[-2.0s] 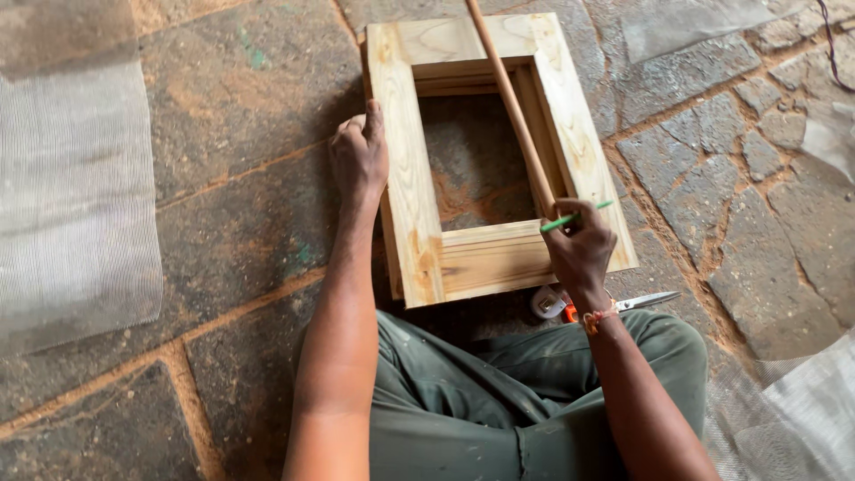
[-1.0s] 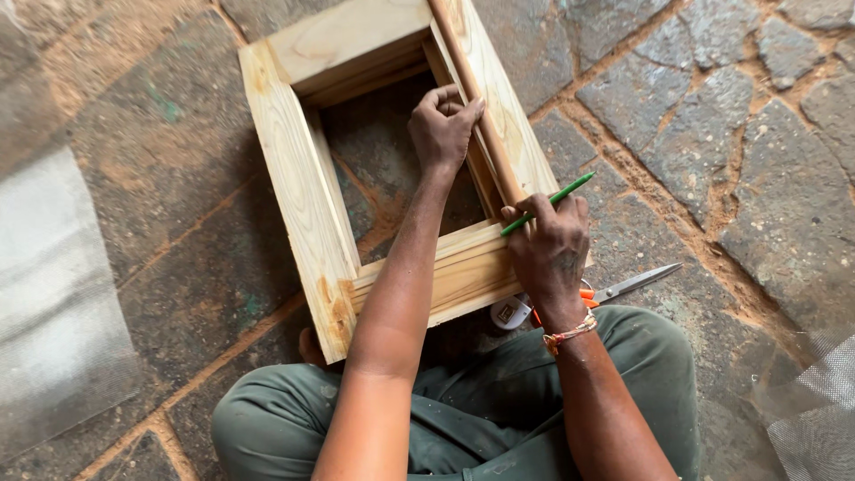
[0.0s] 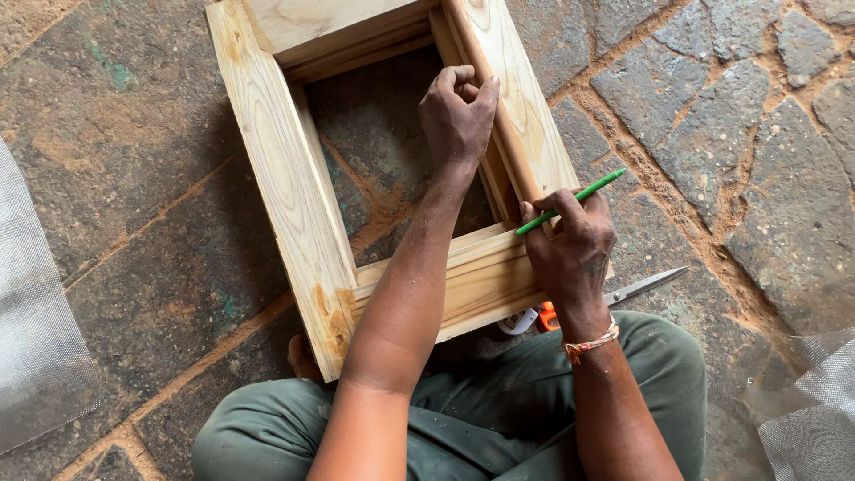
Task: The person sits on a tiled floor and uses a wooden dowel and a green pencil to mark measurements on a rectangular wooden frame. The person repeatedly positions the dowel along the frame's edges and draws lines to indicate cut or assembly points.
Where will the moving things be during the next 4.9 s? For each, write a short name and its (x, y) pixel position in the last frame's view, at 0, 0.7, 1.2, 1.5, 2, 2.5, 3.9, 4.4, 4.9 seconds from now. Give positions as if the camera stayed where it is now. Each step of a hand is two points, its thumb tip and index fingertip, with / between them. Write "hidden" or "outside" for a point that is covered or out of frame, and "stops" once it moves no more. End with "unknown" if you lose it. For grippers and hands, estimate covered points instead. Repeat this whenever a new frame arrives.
long wooden dowel: (484, 73) (483, 68) (486, 72) (481, 55) (466, 24) (457, 3) (475, 63) (489, 94) (486, 103)
green pencil: (570, 203) (570, 204) (572, 203) (602, 199) outside outside (557, 100) (598, 223) (601, 233)
left hand: (493, 79)/(475, 76) (495, 79)/(482, 81) (496, 80)/(473, 73) (497, 81)/(472, 70) (502, 81)/(467, 53) (497, 87)/(461, 57) (491, 89)/(467, 42) (489, 89)/(467, 50) (486, 86)/(457, 50)
right hand: (523, 206)/(541, 204) (524, 207)/(541, 204) (525, 208)/(543, 206) (566, 181)/(566, 180) outside outside (532, 105)/(531, 111) (568, 227)/(566, 218) (571, 237)/(569, 226)

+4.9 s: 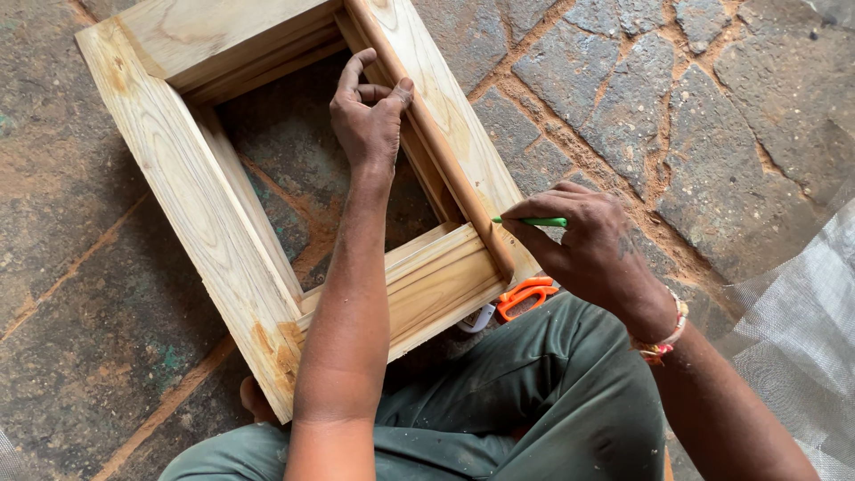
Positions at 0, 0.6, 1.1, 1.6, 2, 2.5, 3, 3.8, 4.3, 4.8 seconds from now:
long wooden dowel: (412, 102) (395, 72) outside (575, 129) (566, 189) (556, 168) (533, 182) (502, 200) (509, 195) (514, 194)
green pencil: (537, 222) (587, 226) (604, 201) (604, 198) (540, 185) (540, 151) (477, 183) stops
left hand: (408, 85)/(372, 51) (404, 81)/(386, 74) (344, 132)/(325, 134) (369, 269)/(357, 247) (385, 275)/(365, 252) (386, 255)/(371, 253) (384, 257)/(372, 254) (390, 237)/(381, 238) (389, 235)/(379, 236) (387, 245)/(364, 237)
right hand: (509, 229)/(506, 218) (560, 217)/(561, 205) (582, 196)/(584, 186) (553, 205)/(575, 180) (508, 210)/(514, 190) (494, 190)/(501, 174) (461, 221)/(455, 206) (472, 221)/(464, 210) stops

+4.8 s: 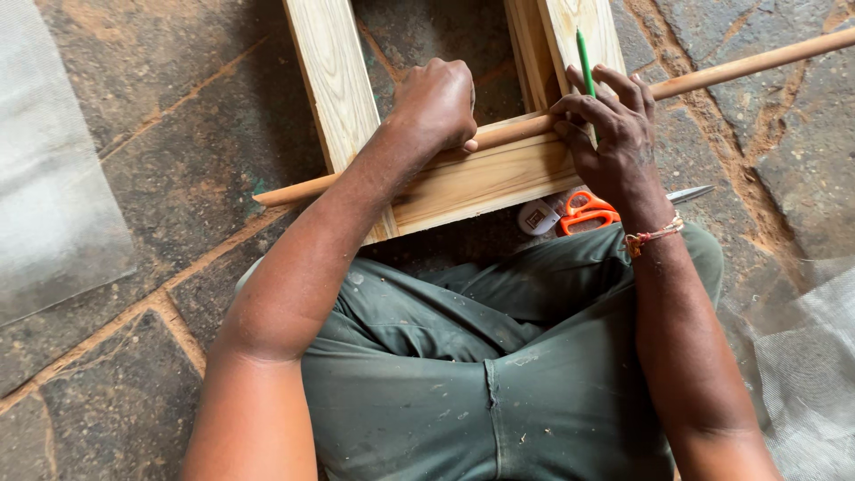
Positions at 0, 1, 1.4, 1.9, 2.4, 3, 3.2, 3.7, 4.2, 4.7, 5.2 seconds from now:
long wooden dowel: (617, 102) (613, 98) (615, 97) (588, 104) (569, 110) (567, 111) (576, 109) (584, 108) (588, 108) (595, 105) (601, 104)
green pencil: (588, 80) (575, 79) (570, 74) (596, 162) (429, 189) (437, 188) (418, 195) (486, 185) (502, 177) (598, 140) (636, 132)
left hand: (471, 136)/(452, 123) (460, 150)/(421, 118) (454, 147)/(419, 119) (448, 125)/(426, 110) (454, 123)/(438, 97) (459, 122)/(436, 91) (461, 128)/(435, 98) (457, 132)/(428, 112) (456, 140)/(424, 122) (445, 134)/(420, 120) (446, 139)/(418, 123)
right hand: (558, 127)/(558, 110) (544, 126)/(549, 117) (545, 124)/(547, 111) (569, 146)/(553, 137) (413, 193)/(410, 177) (415, 191)/(417, 179) (408, 198)/(411, 183) (468, 184)/(474, 179) (485, 172)/(490, 168) (585, 129)/(585, 130) (619, 118)/(620, 124)

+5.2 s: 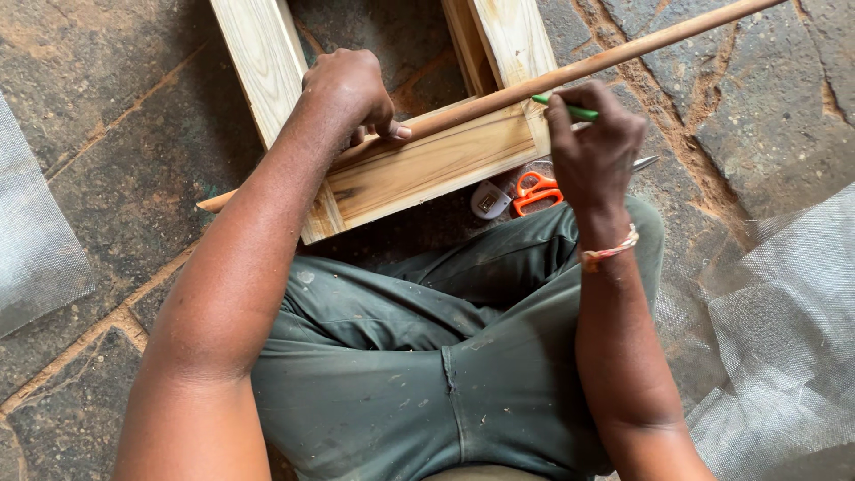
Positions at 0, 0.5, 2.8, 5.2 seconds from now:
long wooden dowel: (541, 84) (544, 84) outside outside
green pencil: (568, 108) (502, 138) hidden hidden
left hand: (394, 131)/(365, 118) (399, 135)/(363, 121) outside outside
right hand: (550, 96)/(552, 101) (501, 121)/(503, 129) outside unknown

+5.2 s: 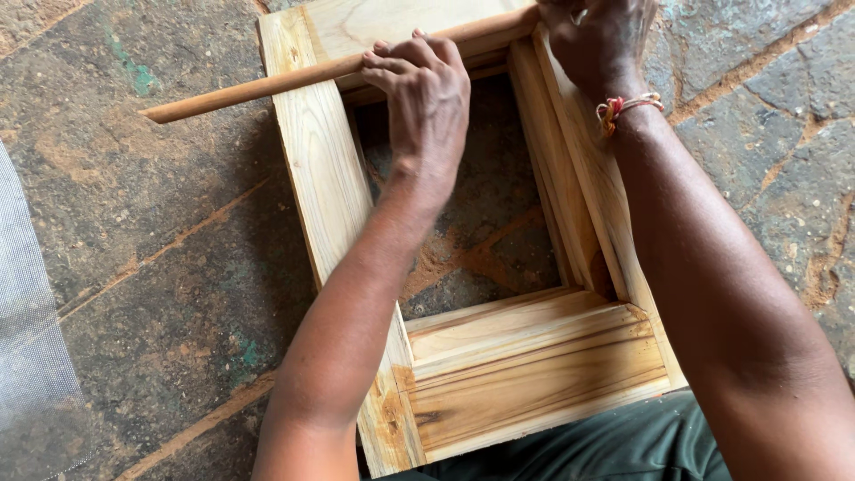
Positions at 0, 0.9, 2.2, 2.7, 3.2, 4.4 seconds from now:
long wooden dowel: (501, 25) outside (563, 14) (581, 6) (576, 7) (609, 268)
green pencil: hidden (350, 4) hidden outside outside outside
left hand: (419, 69)/(409, 34) (446, 55)/(423, 31) (440, 59)/(424, 31) (449, 59)/(432, 49) (443, 54)/(428, 36) outside

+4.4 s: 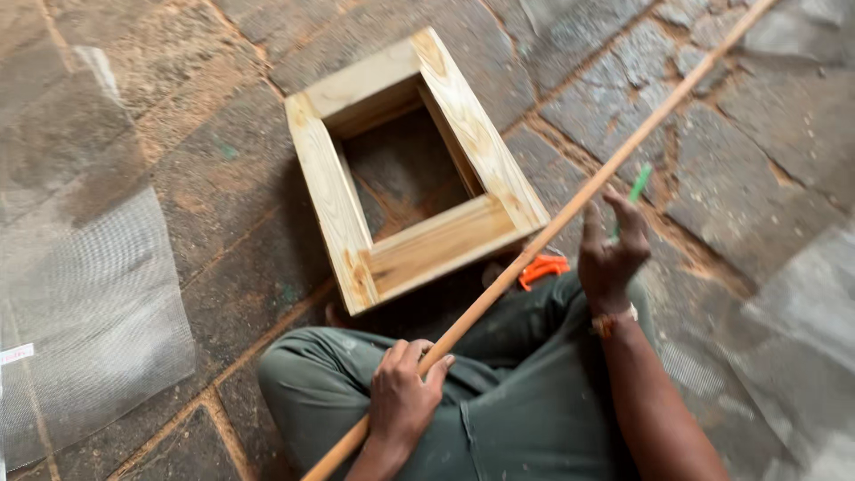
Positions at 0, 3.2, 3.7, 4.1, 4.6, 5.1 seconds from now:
long wooden dowel: (550, 230) (558, 252) stops
green pencil: (633, 195) outside outside outside outside outside
right hand: (592, 205)/(608, 193) outside outside outside outside (831, 380)/outside

